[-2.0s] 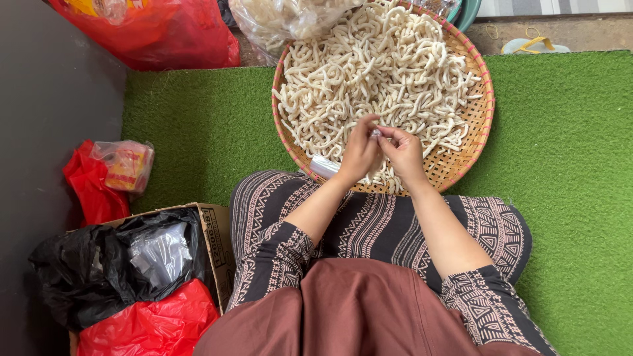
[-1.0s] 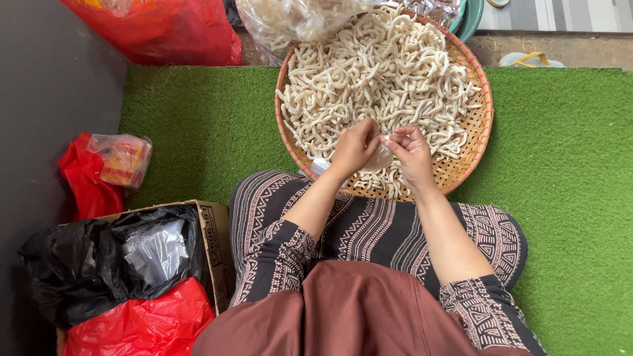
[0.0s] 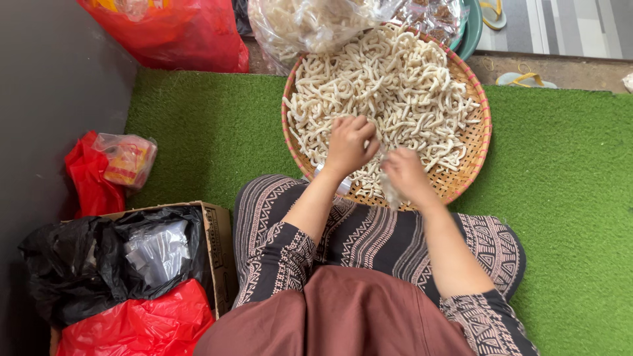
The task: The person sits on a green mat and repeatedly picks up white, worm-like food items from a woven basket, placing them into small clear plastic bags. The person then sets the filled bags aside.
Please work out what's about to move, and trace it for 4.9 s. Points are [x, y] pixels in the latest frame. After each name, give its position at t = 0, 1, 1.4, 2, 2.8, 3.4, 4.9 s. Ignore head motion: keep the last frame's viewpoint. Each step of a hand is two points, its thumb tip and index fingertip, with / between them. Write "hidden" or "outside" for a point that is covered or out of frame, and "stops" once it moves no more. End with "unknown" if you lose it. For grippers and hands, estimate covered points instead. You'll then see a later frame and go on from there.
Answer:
small clear plastic snack bag: hidden hidden hidden [355, 180] [385, 144] [489, 128] [437, 133]
stack of empty clear bags: [338, 183] [338, 183] [348, 190] [350, 181] [366, 177] [373, 185] [373, 185]
left hand: [376, 135]/[370, 135] [373, 157]/[373, 147] [368, 157]/[367, 146] [361, 157]/[358, 143] [359, 160]/[364, 142] [333, 163]/[333, 160] [377, 135]/[376, 144]
right hand: [384, 164]/[385, 163] [396, 125]/[403, 109] [345, 194]/[344, 186] [362, 176]/[362, 173] [409, 138]/[408, 140] [529, 130]/[519, 132] [485, 137]/[476, 137]

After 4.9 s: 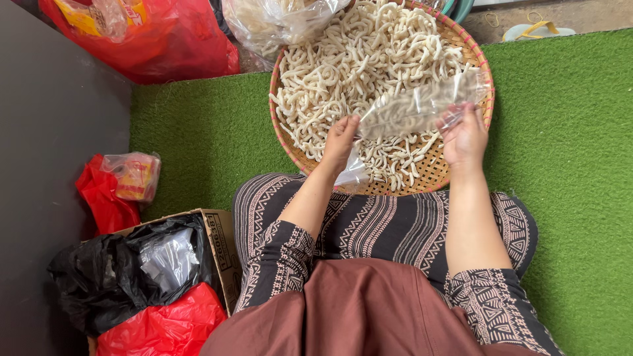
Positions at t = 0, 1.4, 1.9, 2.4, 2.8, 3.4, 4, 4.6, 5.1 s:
small clear plastic snack bag: [420, 107] [384, 135] [371, 138] [365, 136] [366, 137] [368, 132] [364, 125] stops
bunch of white snack sticks: hidden hidden hidden hidden hidden [439, 123] [418, 116] [372, 128] hidden
left hand: [358, 118]/[360, 127] [381, 135]/[370, 143] [367, 134]/[359, 118] [357, 133]/[356, 114] [357, 130]/[367, 123] [359, 132]/[364, 110] [359, 128]/[362, 115] [366, 127]/[374, 117] [350, 123]/[357, 116]
right hand: [472, 104]/[463, 105] [394, 132]/[398, 133] [377, 149]/[382, 124] [391, 145]/[403, 119] [432, 136]/[463, 108] [429, 125]/[441, 111] [420, 115]/[420, 113] [372, 133]/[370, 129] [418, 122]/[437, 92]

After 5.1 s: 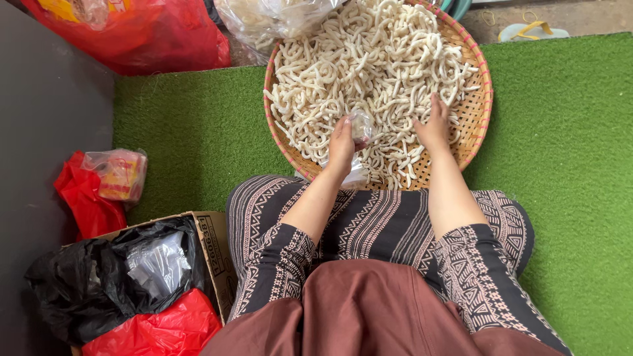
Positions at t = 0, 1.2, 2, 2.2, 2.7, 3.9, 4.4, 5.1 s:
small clear plastic snack bag: [361, 128] [364, 128] [359, 123] [359, 122] [360, 122] [375, 132] [380, 138] [376, 140]
left hand: [348, 123]/[354, 116] [351, 120]/[358, 114] [349, 118]/[355, 113] [350, 117]/[359, 116] [345, 119]/[353, 115] [364, 122]/[371, 121] [368, 125]/[379, 123] [365, 126]/[374, 125]
right hand: [414, 123]/[434, 94] [372, 118]/[369, 109] [364, 130]/[360, 124] [363, 130]/[361, 121] [412, 122]/[414, 87] [405, 125]/[405, 119] [386, 129]/[389, 125] [388, 130]/[387, 128]

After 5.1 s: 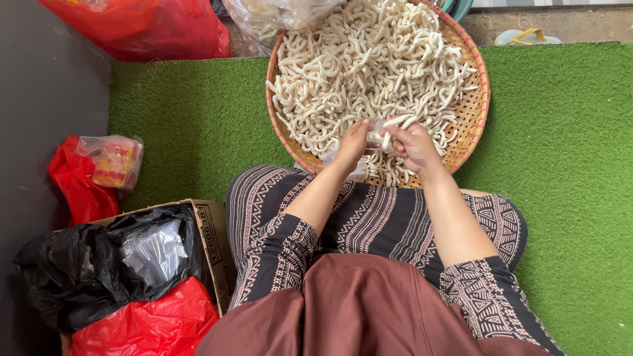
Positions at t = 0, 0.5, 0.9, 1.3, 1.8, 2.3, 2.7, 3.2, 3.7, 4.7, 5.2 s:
bunch of white snack sticks: [398, 126] [400, 119] [387, 128] [383, 128] hidden hidden hidden hidden hidden hidden hidden
bunch of white snack sticks: hidden hidden hidden hidden hidden [429, 139] [416, 121] [390, 132] hidden hidden hidden
right hand: [391, 126]/[390, 124] [395, 121]/[398, 114] [379, 133]/[381, 127] [379, 137]/[381, 127] [420, 146]/[443, 133] [425, 142]/[431, 135] [418, 123]/[419, 118] [389, 131]/[394, 130] [383, 141]/[382, 142] [396, 128]/[396, 123] [403, 130]/[401, 121]

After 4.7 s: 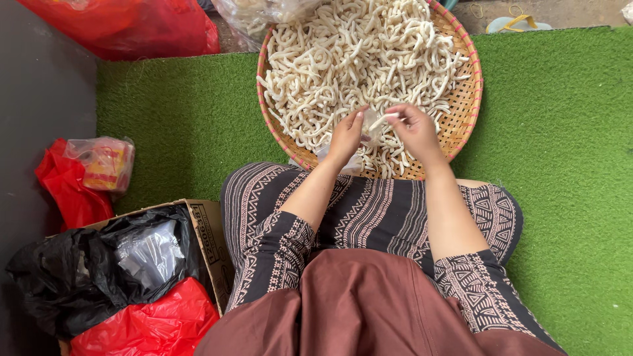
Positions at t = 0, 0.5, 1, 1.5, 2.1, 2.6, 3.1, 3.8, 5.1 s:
small clear plastic snack bag: [371, 125] [368, 123] [361, 118] [361, 120] [358, 118] [374, 120] [398, 129] [455, 137] [408, 147]
bunch of white snack sticks: hidden hidden hidden [400, 110] [364, 121] hidden hidden hidden hidden
left hand: [360, 114]/[368, 107] [358, 112]/[366, 102] [347, 106]/[354, 94] [350, 107]/[357, 97] [347, 109]/[356, 100] [349, 107]/[351, 93] [384, 135]/[382, 108] [400, 160]/[410, 114] [424, 158]/[429, 144]
right hand: [388, 119]/[387, 114] [395, 121]/[393, 112] [386, 144]/[388, 128] [401, 108]/[404, 101] [365, 123]/[367, 116] [383, 117]/[382, 115] [428, 107]/[418, 111] [489, 126]/[482, 118] [427, 95]/[417, 107]

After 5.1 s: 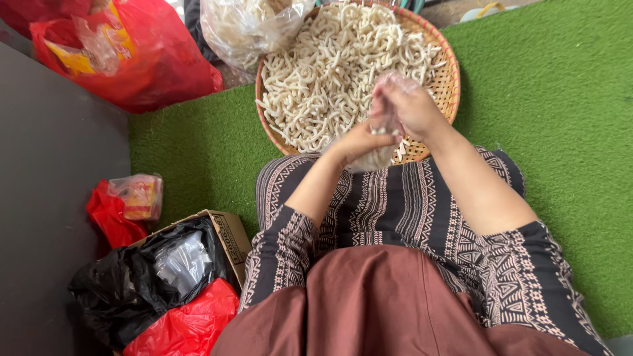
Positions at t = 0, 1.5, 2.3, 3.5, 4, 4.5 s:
small clear plastic snack bag: [381, 133] [352, 70] [358, 111] [349, 110] [354, 113] [352, 135]
left hand: [398, 141]/[403, 130] [332, 96]/[335, 81] [359, 109]/[355, 92] [350, 100]/[341, 89] [350, 101]/[345, 100] [338, 96]/[334, 99]
right hand: [381, 85]/[376, 96] [349, 107]/[341, 104] [356, 98]/[355, 94] [353, 104]/[353, 102] [357, 99]/[352, 90] [349, 116]/[351, 112]

